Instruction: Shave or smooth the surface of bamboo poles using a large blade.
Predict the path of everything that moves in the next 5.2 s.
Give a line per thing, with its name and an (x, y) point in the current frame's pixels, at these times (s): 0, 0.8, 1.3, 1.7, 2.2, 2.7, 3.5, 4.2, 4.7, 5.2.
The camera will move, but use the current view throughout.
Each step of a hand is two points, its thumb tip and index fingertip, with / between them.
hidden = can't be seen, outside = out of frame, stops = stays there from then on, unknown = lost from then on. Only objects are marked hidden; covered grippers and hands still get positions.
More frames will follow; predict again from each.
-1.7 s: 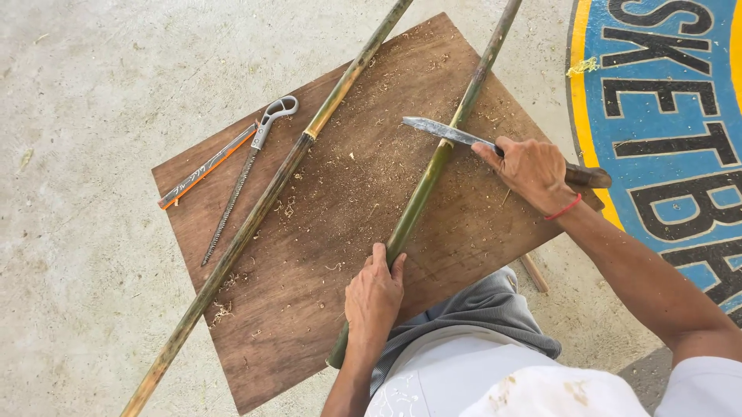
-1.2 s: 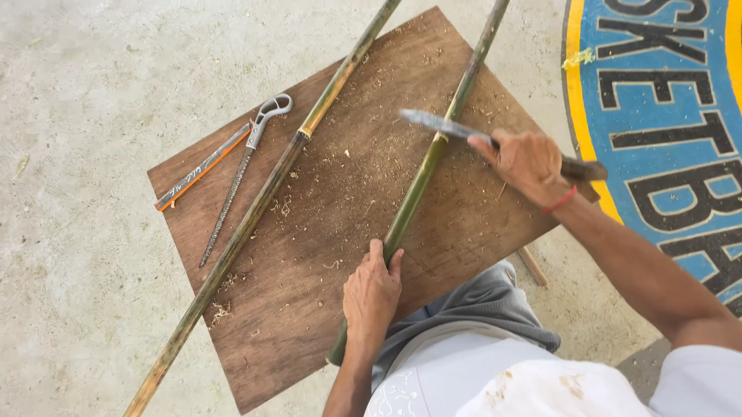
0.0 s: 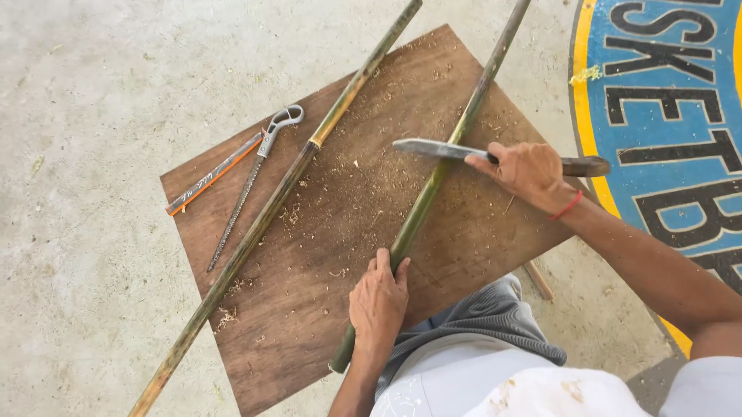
machete with wooden handle: (487, 156) (496, 139) (526, 120) (512, 129) (493, 159) (489, 166) (495, 132) (479, 163) (486, 159) (493, 135)
green bamboo pole: (450, 151) (449, 151) (449, 152) (445, 153) (445, 157) (449, 165) (448, 155) (443, 168) (442, 165) (447, 147)
left hand: (405, 259)/(387, 266) (402, 258)/(384, 263) (389, 273)/(371, 283) (388, 276)/(369, 286) (382, 291)/(372, 286) (400, 285)/(411, 298) (401, 301)/(391, 294) (396, 289)/(412, 297) (396, 281)/(412, 287) (396, 278)/(411, 284)
right hand: (477, 160)/(509, 168) (479, 154)/(514, 162) (506, 117)/(533, 128) (489, 134)/(520, 146) (474, 161)/(499, 170) (473, 167)/(500, 178) (475, 141)/(504, 154) (465, 166)/(492, 172) (469, 165)/(498, 177) (474, 150)/(502, 161)

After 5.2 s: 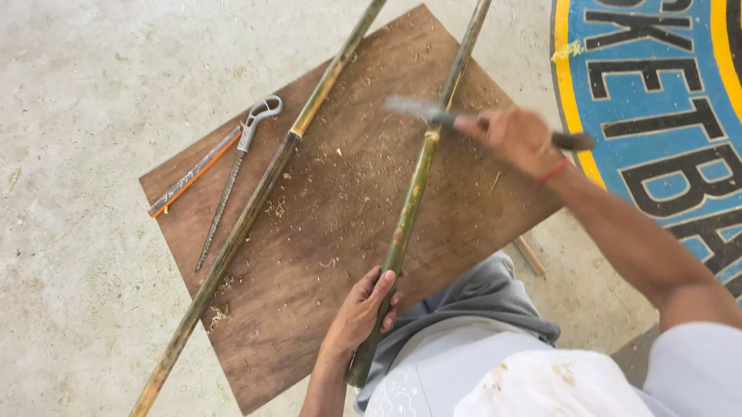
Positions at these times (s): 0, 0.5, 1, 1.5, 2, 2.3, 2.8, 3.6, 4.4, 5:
machete with wooden handle: (478, 123) (473, 152) (480, 136) (468, 137) (464, 148) (463, 144) (465, 143) (572, 90) (471, 138) (459, 143)
right hand: (459, 140)/(488, 149) (457, 154)/(488, 162) (459, 140)/(490, 149) (447, 150)/(481, 153) (449, 155)/(482, 160) (448, 154)/(480, 159) (450, 147)/(483, 152) (559, 69)/(565, 105) (455, 141)/(483, 145) (444, 151)/(474, 151)

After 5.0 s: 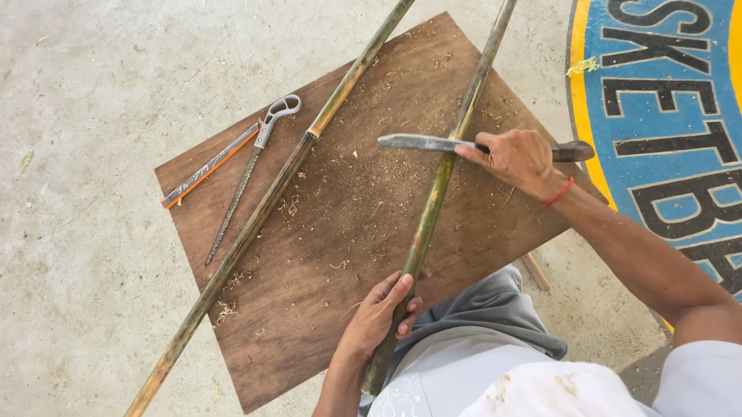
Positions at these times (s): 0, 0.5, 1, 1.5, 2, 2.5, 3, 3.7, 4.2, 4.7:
machete with wooden handle: (475, 147) (478, 142) (472, 142) (482, 137) (486, 137) (483, 158) (480, 141) (482, 125) (481, 139) (466, 148)
green bamboo pole: (450, 152) (453, 147) (449, 143) (454, 141) (457, 141) (457, 139) (453, 137) (448, 137) (448, 151) (441, 146)
left hand: (406, 275)/(425, 277) (405, 279)/(423, 281) (403, 267)/(422, 270) (402, 269)/(414, 266) (407, 268)/(419, 263) (393, 264)/(422, 260) (393, 263)/(423, 272) (389, 271)/(420, 280) (386, 274)/(421, 275) (382, 273)/(419, 272)
right hand: (460, 155)/(489, 156) (464, 147)/(493, 153) (459, 150)/(486, 151) (469, 143)/(498, 149) (473, 146)/(496, 151) (472, 163)/(493, 160) (467, 148)/(498, 152) (466, 126)/(492, 141) (468, 147)/(493, 148) (453, 157)/(477, 156)

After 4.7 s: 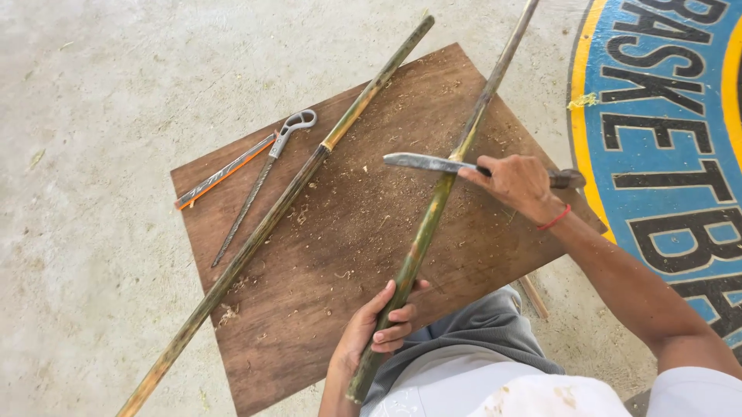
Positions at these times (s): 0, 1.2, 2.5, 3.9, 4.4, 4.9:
machete with wooden handle: (475, 169) (483, 179) (515, 153) (514, 140) (517, 153) (506, 174)
green bamboo pole: (453, 164) (456, 162) (466, 165) (474, 157) (482, 167) (477, 171)
left hand: (388, 282)/(424, 284) (418, 286)/(427, 275) (403, 312)/(406, 286) (393, 295)/(401, 279) (412, 314)/(407, 282) (410, 312)/(399, 278)
right hand: (463, 177)/(485, 177) (471, 187)/(496, 181) (501, 161)/(526, 161) (495, 141)/(523, 157) (499, 153)/(526, 163) (487, 178)/(512, 187)

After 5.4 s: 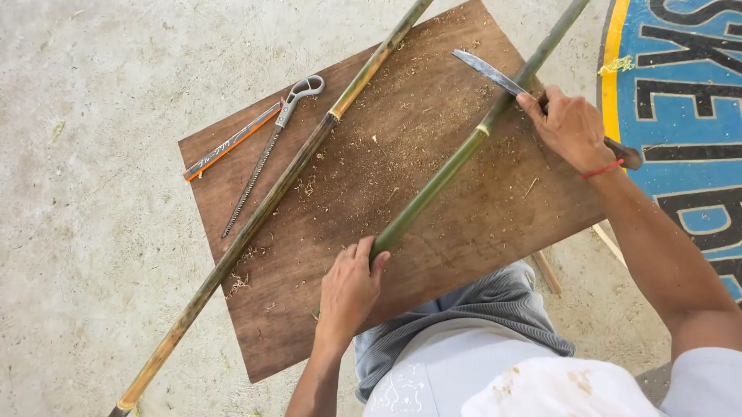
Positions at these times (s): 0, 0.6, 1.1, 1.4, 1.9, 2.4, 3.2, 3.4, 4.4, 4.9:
machete with wooden handle: (537, 103) (534, 115) (559, 99) (549, 105) (506, 139) (547, 125) (518, 115) (518, 116) (434, 74) (550, 105)
green bamboo pole: (482, 130) (481, 126) (465, 130) (460, 132) (459, 134) (390, 174) (410, 202) (412, 202) (355, 153) (377, 154)
mottled yellow-brown bamboo pole: (290, 175) (290, 175) (290, 175) (290, 175) (290, 175) (290, 175) (278, 176) (270, 179) (335, 161) (367, 174)
left hand: (387, 253)/(371, 241) (383, 246)/(369, 221) (356, 245)/(344, 223) (350, 240)/(332, 235) (358, 238)/(337, 245) (292, 292)/(266, 286) (273, 196)/(256, 192) (268, 194)/(251, 193) (329, 177)/(321, 189) (361, 191)/(352, 202)
right hand: (519, 100)/(545, 111) (514, 109)/(542, 131) (546, 92)/(562, 118) (535, 97)/(554, 116) (483, 148)/(509, 149) (531, 119)/(556, 137) (497, 121)/(524, 138) (491, 108)/(504, 134) (415, 82)/(424, 90) (524, 100)/(554, 119)

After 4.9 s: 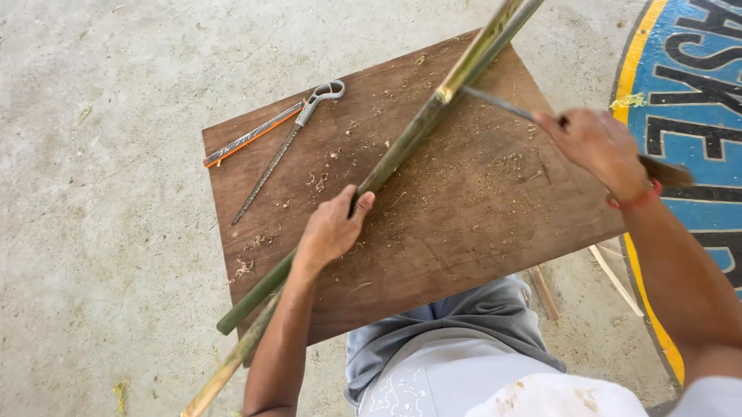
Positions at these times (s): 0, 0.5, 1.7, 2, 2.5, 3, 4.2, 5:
machete with wooden handle: (559, 125) (578, 166) (575, 150) (510, 180) (534, 158) (490, 159) (487, 158) (524, 127)
green bamboo pole: (388, 164) (388, 164) (388, 164) (388, 164) (388, 164) (388, 164) (379, 149) (382, 181)
mottled yellow-brown bamboo pole: (378, 177) (417, 188) (393, 184) (429, 177) (437, 179) (441, 172) (457, 165) (438, 155)
left hand: (371, 192)/(361, 203) (419, 191)/(402, 196) (371, 216)/(359, 202) (411, 201)/(398, 186) (415, 203)/(401, 191) (437, 192)/(418, 180) (376, 174)/(358, 146) (371, 195)/(361, 184)
right hand: (534, 118)/(561, 139) (560, 165)/(581, 178) (552, 141)/(566, 160) (494, 175)/(514, 190) (514, 148)/(532, 168) (478, 139)/(477, 163) (479, 136)/(486, 147) (521, 105)/(514, 127)

